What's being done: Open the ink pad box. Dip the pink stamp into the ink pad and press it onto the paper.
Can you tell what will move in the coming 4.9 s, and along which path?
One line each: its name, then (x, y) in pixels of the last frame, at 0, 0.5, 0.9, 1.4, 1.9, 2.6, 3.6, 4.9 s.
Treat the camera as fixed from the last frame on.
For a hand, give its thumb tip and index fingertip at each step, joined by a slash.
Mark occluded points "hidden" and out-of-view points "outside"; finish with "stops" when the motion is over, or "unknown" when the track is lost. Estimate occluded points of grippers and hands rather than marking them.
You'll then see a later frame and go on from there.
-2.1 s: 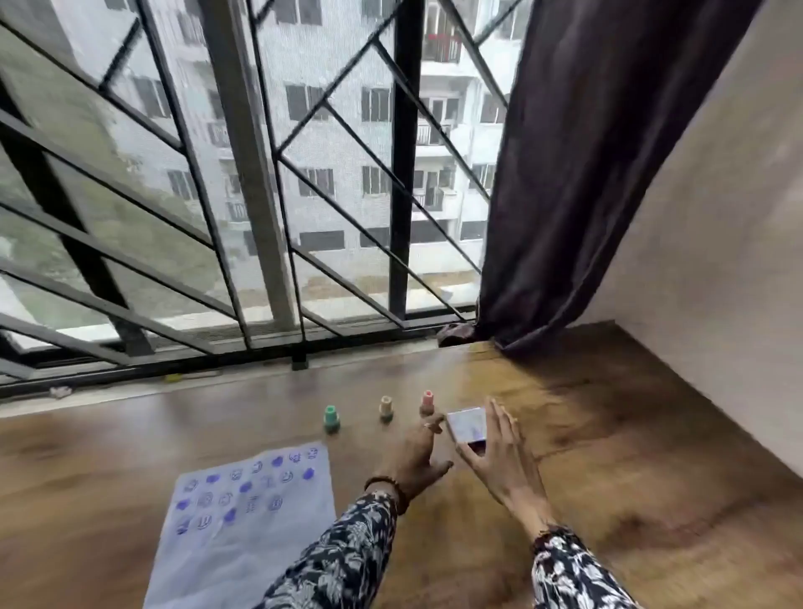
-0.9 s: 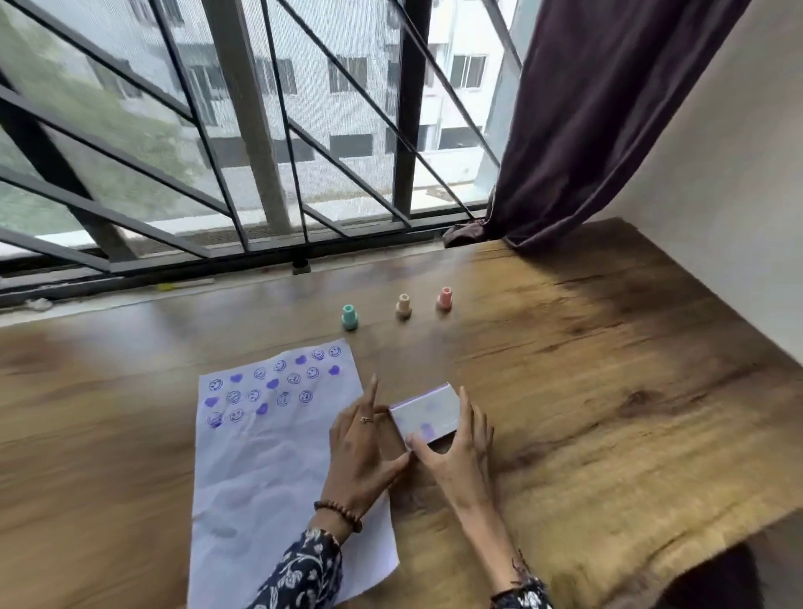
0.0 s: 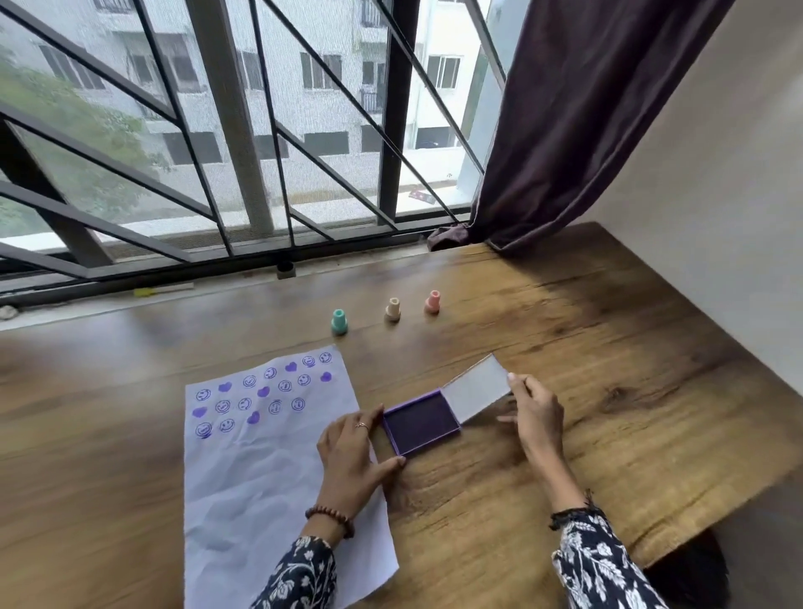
pink stamp: (433, 301) (433, 301) (433, 301) (445, 309) (450, 359) (442, 424) (410, 426) (307, 403)
pink stamp cap with yellow smiley: hidden hidden hidden (437, 311) (417, 357) (373, 391) stops
left hand: (405, 452)/(381, 401) (412, 443)/(386, 399) (440, 314)/(424, 299) (447, 318)/(442, 307) (424, 367)/(423, 347) (378, 395)/(370, 361) (398, 451)/(382, 405) (293, 449)/(256, 410)
right hand: (512, 375)/(499, 386) (503, 385)/(504, 377) (443, 307)/(446, 291) (445, 309)/(443, 297) (460, 349)/(442, 357) (451, 424)/(447, 417) (409, 432)/(409, 433) (304, 396)/(308, 397)

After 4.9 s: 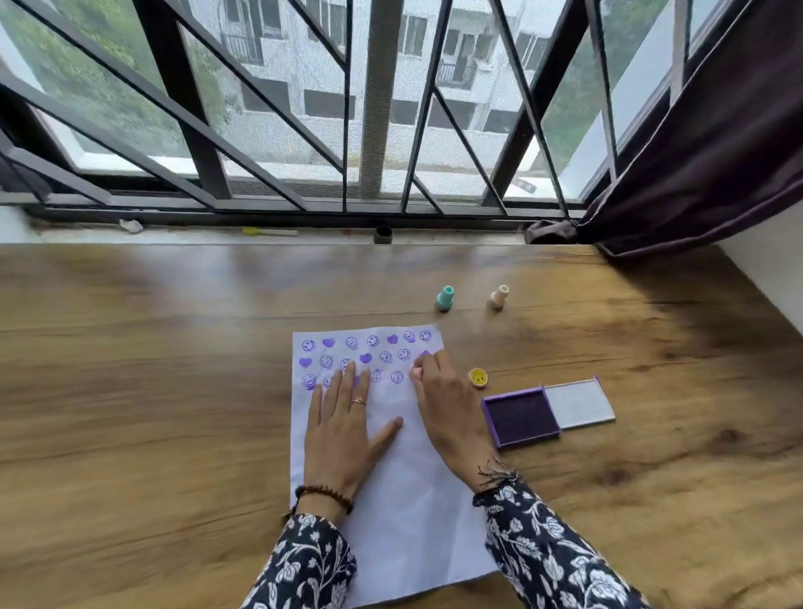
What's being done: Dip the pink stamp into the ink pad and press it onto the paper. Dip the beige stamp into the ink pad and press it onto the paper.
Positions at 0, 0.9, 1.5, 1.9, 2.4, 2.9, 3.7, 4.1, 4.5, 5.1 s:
pink stamp: (415, 373) (420, 366) (540, 378) (546, 379) (550, 373) (544, 329) (549, 296) stops
beige stamp: (499, 296) (499, 296) (499, 296) (499, 296) (499, 296) (499, 296) (499, 296) (499, 296) (504, 302) (558, 384)
pink stamp cap with yellow smiley: (478, 377) (479, 376) (479, 376) (492, 368) (527, 371) (525, 332) hidden hidden hidden hidden
left hand: (400, 415)/(363, 368) (398, 413)/(362, 373) (491, 371)/(489, 353) (497, 373)/(501, 369) (524, 373)/(537, 370) (528, 338)/(532, 330) (543, 301)/(542, 296) (493, 317)/(497, 322) (499, 306)/(504, 301) (550, 384)/(548, 376)
right hand: (417, 366)/(416, 367) (416, 369)/(415, 366) (536, 377)/(535, 376) (541, 378)/(539, 372) (547, 381)/(559, 365) (554, 327)/(552, 321) (545, 305)/(548, 294) (531, 316)/(531, 314) (501, 307)/(505, 298) (563, 379)/(548, 383)

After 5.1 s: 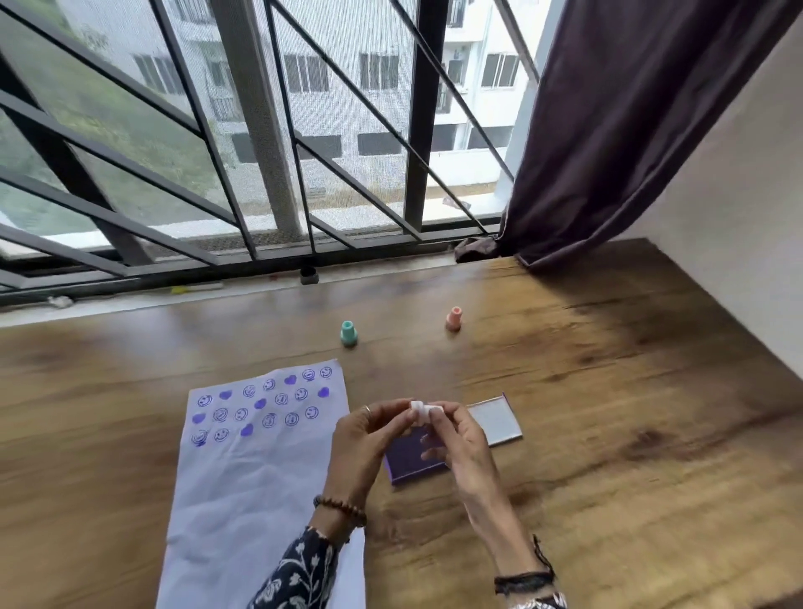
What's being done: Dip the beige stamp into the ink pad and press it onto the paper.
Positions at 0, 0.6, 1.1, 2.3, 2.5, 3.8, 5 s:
beige stamp: (427, 412) (434, 447) (437, 454) (339, 405) (327, 403) (310, 432) (414, 350)
beige stamp cap: (415, 411) (376, 442) (377, 444) (280, 423) (277, 424) (293, 431) hidden
left hand: (418, 413)/(419, 405) (381, 451)/(381, 443) (379, 447)/(380, 443) (283, 433)/(281, 420) (280, 434)/(277, 421) (294, 434)/(298, 426) (418, 359)/(410, 355)
right hand: (427, 407)/(418, 412) (440, 445)/(426, 450) (430, 451)/(431, 458) (329, 404)/(336, 404) (326, 395)/(328, 398) (313, 435)/(318, 417) (403, 356)/(407, 346)

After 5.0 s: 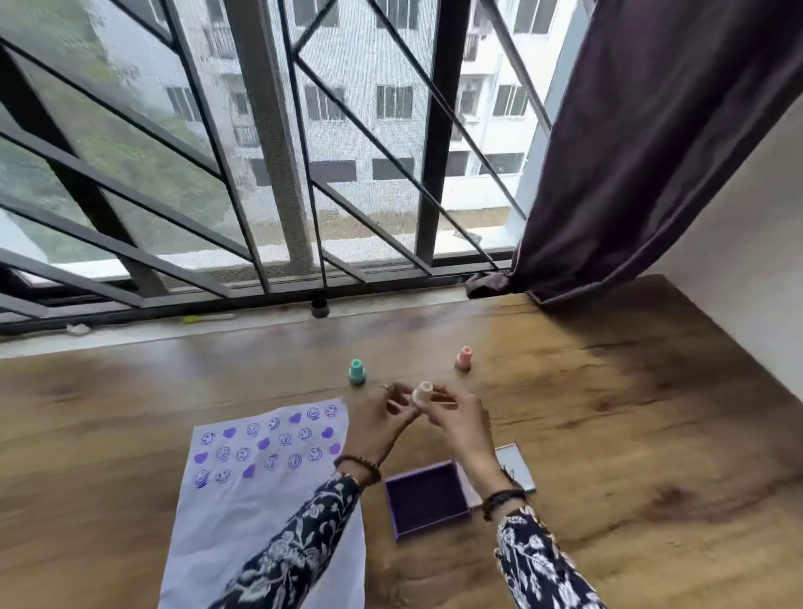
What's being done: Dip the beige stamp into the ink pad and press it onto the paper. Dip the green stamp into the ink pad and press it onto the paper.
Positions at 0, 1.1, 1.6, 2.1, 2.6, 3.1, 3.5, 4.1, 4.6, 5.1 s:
beige stamp: (423, 393) (412, 364) stops
green stamp: (358, 370) (372, 376) (443, 449) (459, 496) (443, 506) (438, 495) (372, 499) (181, 540) (182, 539) (182, 530)
green stamp cap: hidden hidden (411, 453) (391, 502) (393, 509) (390, 509) (265, 509) (177, 580) (144, 527) (137, 529)
left hand: (426, 403)/(419, 398) (370, 380)/(363, 367) (418, 473)/(414, 448) (401, 516)/(389, 497) (403, 522)/(391, 505) (402, 520)/(390, 504) (277, 518)/(266, 515) (178, 584)/(187, 562) (145, 529)/(159, 524) (145, 528)/(149, 531)
right hand: (411, 399)/(416, 388) (369, 378)/(367, 364) (454, 438)/(438, 449) (454, 498)/(449, 487) (436, 498)/(440, 493) (450, 491)/(443, 485) (366, 492)/(367, 505) (184, 532)/(174, 537) (168, 540)/(187, 520) (184, 522)/(194, 512)

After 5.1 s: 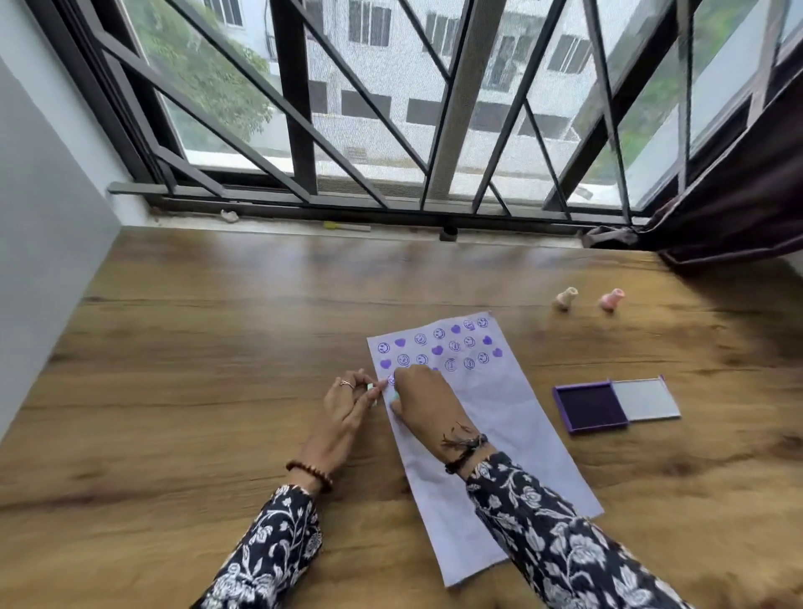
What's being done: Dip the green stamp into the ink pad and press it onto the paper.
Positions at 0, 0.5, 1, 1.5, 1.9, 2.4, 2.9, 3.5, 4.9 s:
green stamp: (394, 397) (461, 386) (576, 389) (669, 363) (585, 402) (513, 399) (451, 325) (420, 395) (616, 380)
green stamp cap: (371, 387) (402, 379) (525, 411) (578, 439) (576, 441) (437, 442) (395, 449) (401, 457) (610, 383)
left hand: (379, 387)/(380, 390) (403, 391)/(405, 376) (530, 422)/(527, 408) (586, 446)/(581, 427) (583, 447)/(577, 429) (447, 451)/(440, 437) (399, 454)/(391, 440) (409, 463)/(398, 453) (617, 401)/(603, 382)
right hand: (400, 390)/(400, 384) (465, 391)/(457, 374) (573, 399)/(574, 384) (669, 360)/(662, 348) (592, 397)/(580, 387) (511, 408)/(505, 397) (448, 318)/(443, 311) (416, 396)/(414, 387) (651, 386)/(622, 355)

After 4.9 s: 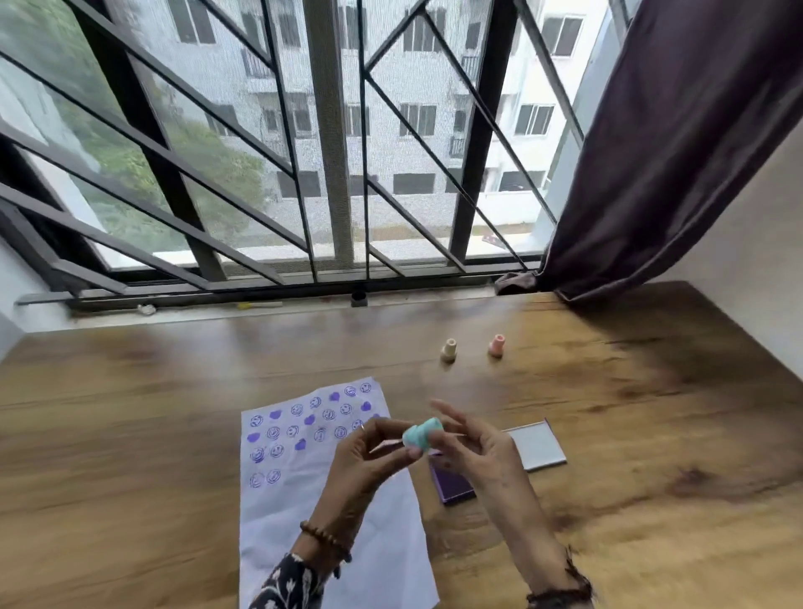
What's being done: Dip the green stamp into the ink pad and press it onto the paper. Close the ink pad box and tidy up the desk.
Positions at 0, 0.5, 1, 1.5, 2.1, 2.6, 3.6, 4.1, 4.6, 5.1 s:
purple ink pad base: (453, 482) (453, 482) (453, 482) (453, 482) (453, 482) (453, 482) (460, 471) (466, 475) (533, 408) (550, 388)
white ink pad lid: (534, 447) (534, 447) (534, 447) (532, 445) (537, 429) (490, 467) (459, 461) (465, 467) (532, 400) (549, 379)
green stamp: (423, 434) (415, 374) (401, 353) stops
left hand: (424, 456)/(416, 437) (424, 382)/(418, 374) (403, 366)/(383, 347) (534, 467)/(509, 410) (547, 463)/(532, 409) (451, 501)/(424, 423) (439, 496)/(425, 444) (439, 501)/(423, 478) (511, 416)/(500, 406) (509, 413)/(501, 393)
right hand: (428, 439)/(425, 407) (434, 373)/(427, 354) (426, 365)/(417, 350) (563, 457)/(564, 436) (545, 425)/(549, 406) (463, 476)/(508, 441) (433, 476)/(493, 428) (490, 481)/(509, 451) (560, 420)/(568, 400) (554, 411)/(569, 393)

